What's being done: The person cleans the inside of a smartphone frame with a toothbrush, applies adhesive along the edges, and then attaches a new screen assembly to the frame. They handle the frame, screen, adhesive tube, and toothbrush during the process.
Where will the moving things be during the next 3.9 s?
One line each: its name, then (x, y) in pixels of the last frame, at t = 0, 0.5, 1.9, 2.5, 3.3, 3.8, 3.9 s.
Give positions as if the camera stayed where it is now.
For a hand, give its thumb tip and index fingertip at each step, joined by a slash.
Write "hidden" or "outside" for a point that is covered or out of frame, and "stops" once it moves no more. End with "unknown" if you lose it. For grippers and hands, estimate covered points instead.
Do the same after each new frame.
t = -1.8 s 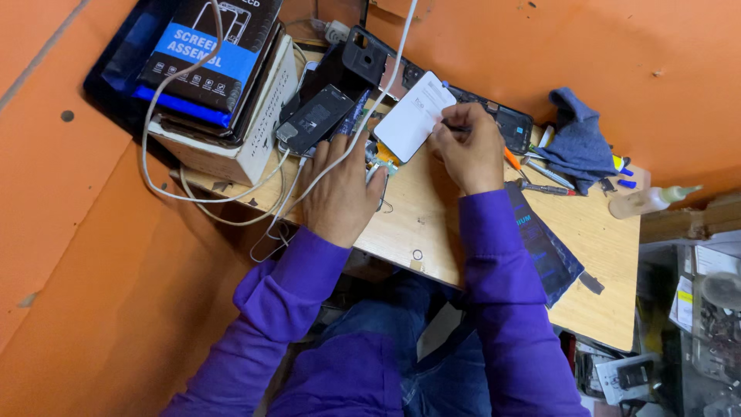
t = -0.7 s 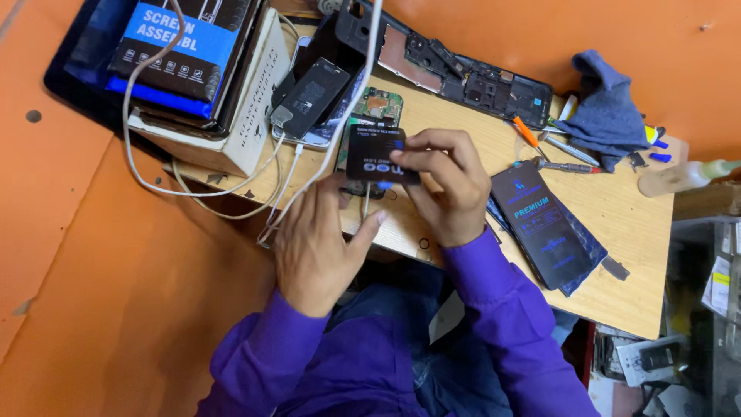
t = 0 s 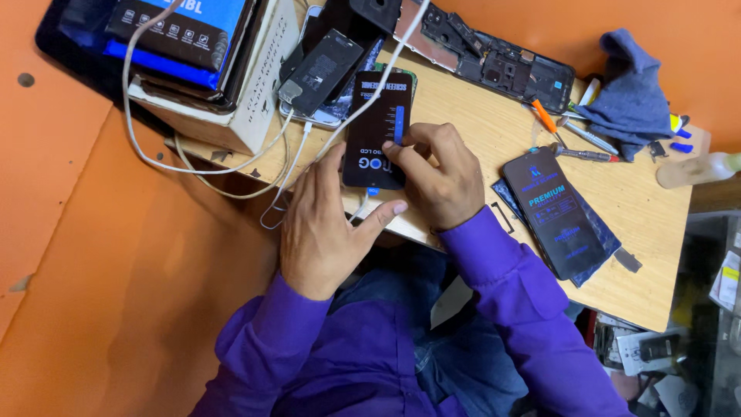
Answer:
Premium screen with mirrored back and flex cable: (552, 212) (552, 212) (556, 223) (537, 222) hidden hidden hidden
small copper-covered shield plate: hidden hidden hidden hidden (629, 181) (647, 196) (645, 197)
left hand: (397, 205)/(340, 141) (379, 197)/(342, 141) (402, 225)/(378, 165) (521, 258)/(523, 215) (588, 243)/(589, 224) (682, 235)/(678, 219) (682, 235)/(680, 219)
right hand: (403, 161)/(391, 145) (404, 173)/(405, 136) (550, 263)/(611, 208) (553, 261)/(583, 218) (624, 250)/(627, 236) (611, 259)/(625, 245) (608, 261)/(625, 245)

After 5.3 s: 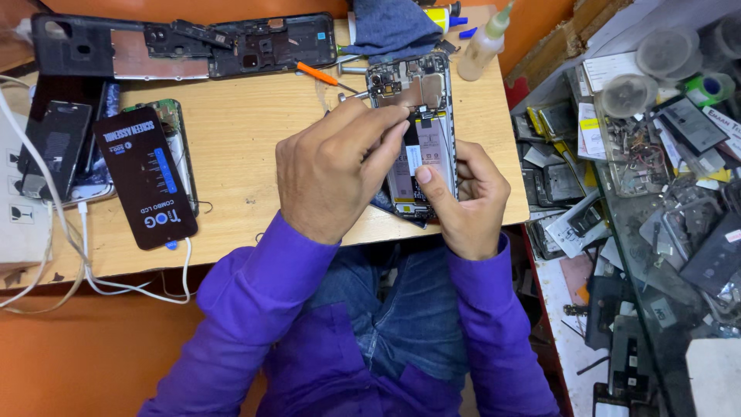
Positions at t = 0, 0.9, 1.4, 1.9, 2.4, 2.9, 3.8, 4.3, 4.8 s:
smartphone frame with battery: (417, 137) (433, 127) (446, 122) (444, 142) (463, 158) (462, 154) (437, 157) (377, 147) (328, 140)
Premium screen with mirrored back and flex cable: hidden hidden hidden hidden hidden hidden (504, 180) (554, 223) (575, 216)
small copper-covered shield plate: (421, 89) (433, 83) (461, 70) (449, 89) (479, 103) (474, 128) hidden hidden hidden
left hand: (403, 130)/(401, 110) (398, 136)/(386, 113) (415, 218)/(426, 196) (420, 231)/(419, 213) (427, 242)/(434, 219) (499, 201)/(467, 70) (449, 214)/(426, 84) (395, 190)/(374, 73) (349, 150)/(325, 68)
right hand: (423, 169)/(435, 143) (443, 153)/(447, 136) (493, 134)/(428, 103) (478, 163)/(434, 130) (500, 184)/(447, 138) (451, 238)/(435, 134) (461, 254)/(480, 145) (489, 289)/(556, 193) (572, 253)/(567, 199)

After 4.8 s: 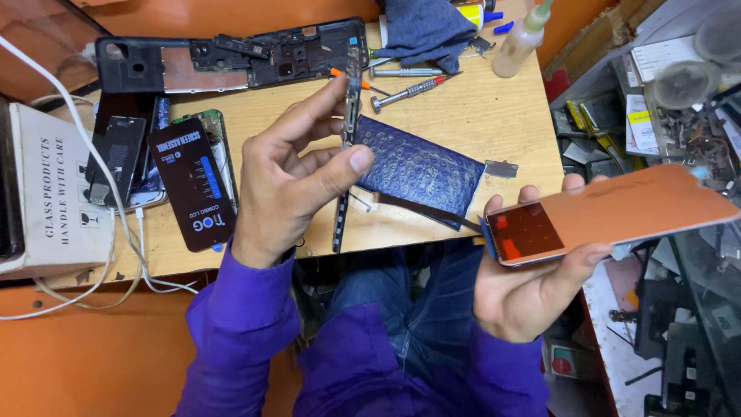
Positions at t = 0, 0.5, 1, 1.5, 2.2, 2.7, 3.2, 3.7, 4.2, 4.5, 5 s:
smartphone frame with battery: (347, 148) (439, 111) (394, 168) (372, 159) (337, 154) (366, 147) (398, 145) (358, 148) (380, 157) (373, 168) (327, 194)
Premium screen with mirrored back and flex cable: (608, 214) (582, 237) (567, 181) (480, 128) (417, 114) (417, 114) (417, 114) (417, 114) (417, 114) (424, 115) (398, 130)
small copper-covered shield plate: hidden hidden hidden hidden hidden hidden (305, 134) (272, 31) (264, 74) stops
left hand: (367, 157)/(342, 79) (460, 141)/(446, 89) (365, 121)/(391, 113) (345, 126)/(345, 122) (316, 149)/(311, 134) (292, 136)/(316, 134) (273, 122)/(292, 134) (260, 20)/(270, 45) (376, 187)/(346, 113) (371, 213)/(347, 131) (335, 235)/(301, 164)
right hand: (605, 254)/(600, 196) (660, 265)/(576, 198) (610, 203)/(556, 166) (495, 128)/(476, 108) (351, 220)/(351, 147) (385, 195)/(374, 138) (412, 194)/(405, 141) (378, 193)/(365, 151) (460, 190)/(466, 165) (463, 166)/(471, 104) (436, 164)/(424, 117)

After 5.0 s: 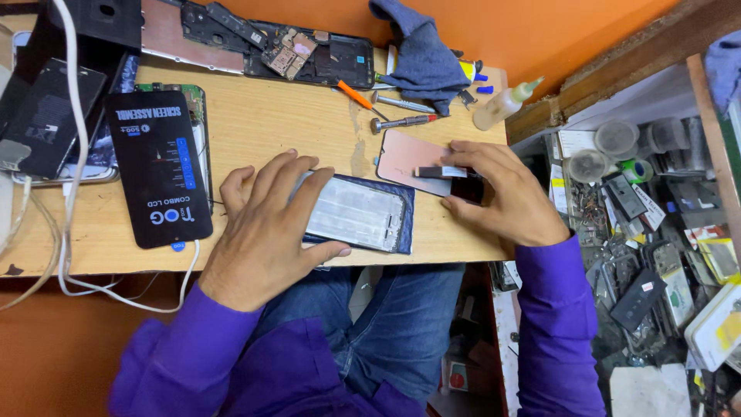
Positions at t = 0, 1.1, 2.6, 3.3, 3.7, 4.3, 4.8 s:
smartphone frame with battery: (350, 212) (377, 208) (370, 222) stops
Premium screen with mirrored back and flex cable: (431, 167) (449, 177) stops
yellow T7000 adhesive tube: (465, 72) (465, 72) (447, 381) (441, 377) (554, 232) (306, 152) (306, 152)
small blue adhesive cap: (480, 78) hidden (401, 392) (377, 382) (335, 196) (285, 192) (285, 192)
left hand: (345, 255)/(330, 176) (326, 238)/(307, 208) (375, 375)/(366, 368) (373, 348)/(363, 356) (325, 198)/(310, 186) (345, 225)/(325, 187) (413, 355)/(425, 337)
right hand: (448, 204)/(450, 160) (315, 2)/outside (467, 380)/(445, 362) (424, 397)/(439, 351) (505, 225)/(537, 196) (325, 130)/(339, 92) outside

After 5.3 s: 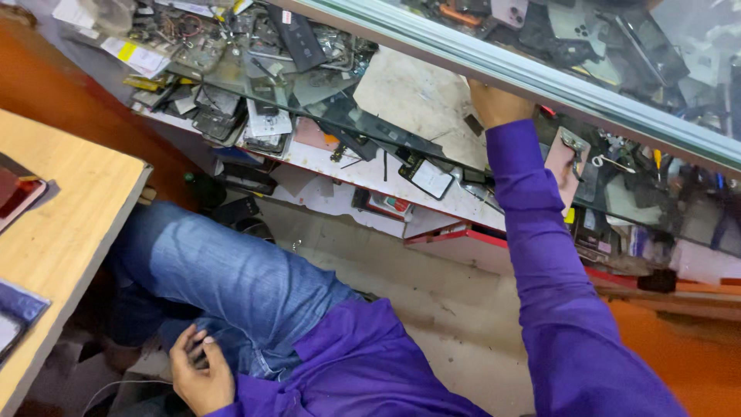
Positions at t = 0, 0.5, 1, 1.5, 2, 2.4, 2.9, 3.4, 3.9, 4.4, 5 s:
smartphone frame with battery: (100, 287) (100, 287) (83, 323) (137, 299) (156, 285) (171, 285) (173, 299) (184, 288) (168, 279) (161, 274) (157, 268)
left hand: (206, 337)/(190, 324) outside outside outside outside outside outside outside outside outside outside

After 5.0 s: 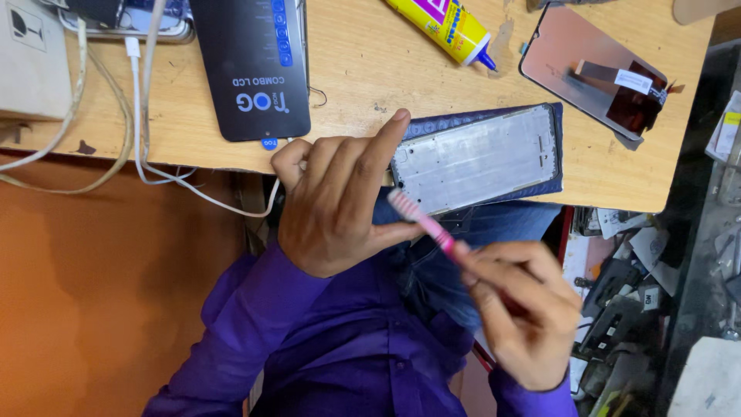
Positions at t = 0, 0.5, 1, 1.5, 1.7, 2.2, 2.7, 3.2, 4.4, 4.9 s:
smartphone frame with battery: (475, 160) (481, 161) (482, 154) (481, 155) (485, 153) (484, 152) (480, 151) (502, 151) (491, 154) (481, 143)
yellow T7000 adhesive tube: (438, 16) (438, 16) (438, 16) (438, 16) (438, 16) (438, 16) (438, 16) (438, 16) outside (621, 140)
pink toothbrush: (441, 237) (471, 237) (471, 248) (461, 240) (586, 199) (571, 200) (478, 174) (439, 236) outside outside
left hand: (438, 237)/(398, 117) (443, 241)/(408, 118) (445, 234)/(405, 116) (449, 230)/(401, 114) (449, 230)/(403, 117) (456, 225)/(406, 111) (440, 223)/(369, 93) (443, 223)/(372, 83) (446, 228)/(408, 91) (433, 208)/(391, 146)
right hand: (478, 260)/(474, 237) (508, 263)/(505, 242) (509, 262)/(511, 243) (505, 256)/(507, 234) (558, 237)/(565, 215) (550, 243)/(560, 222) (478, 212)/(482, 178) (488, 256)/(485, 226) outside (688, 125)/(586, 132)

